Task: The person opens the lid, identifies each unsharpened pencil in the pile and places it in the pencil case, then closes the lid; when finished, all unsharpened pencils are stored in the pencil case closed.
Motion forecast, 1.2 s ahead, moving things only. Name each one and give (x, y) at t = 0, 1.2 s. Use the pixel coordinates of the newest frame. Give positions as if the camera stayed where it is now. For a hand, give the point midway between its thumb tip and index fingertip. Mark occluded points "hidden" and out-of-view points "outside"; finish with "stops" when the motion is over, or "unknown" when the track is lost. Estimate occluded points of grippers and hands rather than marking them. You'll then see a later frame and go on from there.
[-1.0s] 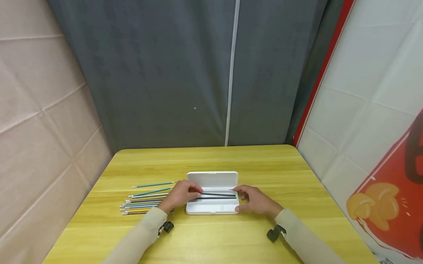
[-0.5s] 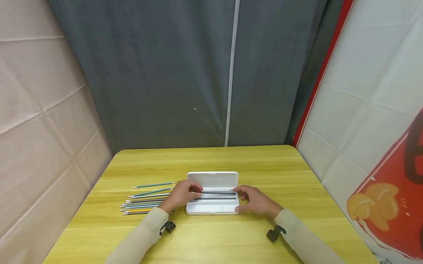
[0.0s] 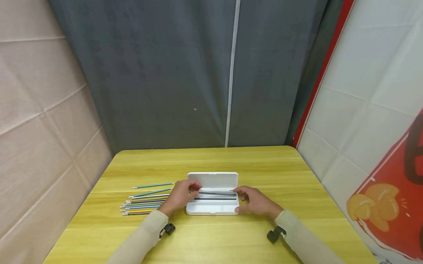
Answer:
left hand: (200, 193) (186, 189)

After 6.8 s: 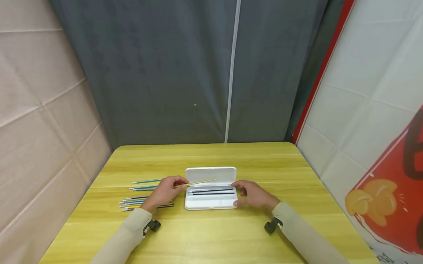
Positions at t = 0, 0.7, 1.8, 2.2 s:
yellow pencil: (196, 183) (211, 187) (212, 196) (212, 196)
left hand: (187, 186) (201, 190) (203, 194) (200, 193)

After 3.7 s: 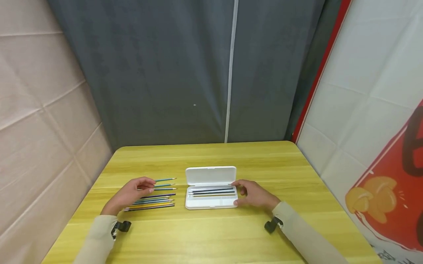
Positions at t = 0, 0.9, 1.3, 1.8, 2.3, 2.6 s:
dark blue pencil: (152, 196) (152, 196) (152, 196) (151, 195) (155, 187) (160, 187)
left hand: (152, 188) (140, 200) (140, 200) (140, 200) (144, 192) (150, 191)

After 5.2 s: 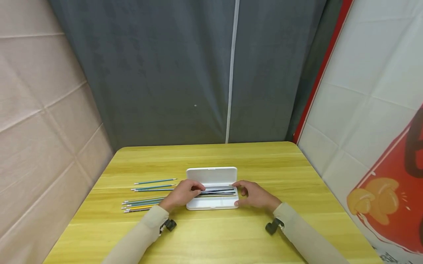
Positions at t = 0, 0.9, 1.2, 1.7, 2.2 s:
left hand: (202, 193) (201, 191) (197, 189) (185, 187) (170, 186)

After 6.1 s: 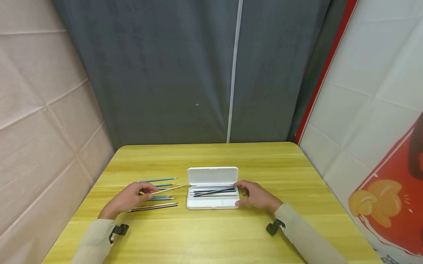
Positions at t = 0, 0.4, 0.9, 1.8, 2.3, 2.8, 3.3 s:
yellow pencil: (164, 190) (174, 187) (192, 184) (212, 191) (214, 192) stops
left hand: (154, 194) (163, 190) (182, 189) (203, 193) (206, 193) (204, 193) (202, 191)

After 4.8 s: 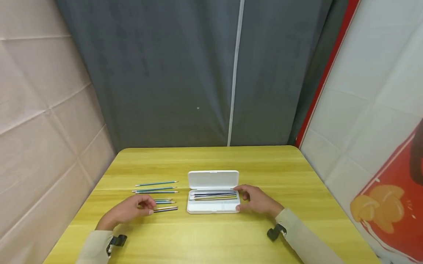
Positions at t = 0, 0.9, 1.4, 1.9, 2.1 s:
dark blue pencil: (155, 211) (150, 214) (151, 213) (157, 209) (162, 206)
left hand: (152, 212) (143, 218) (145, 218) (150, 214) (154, 211)

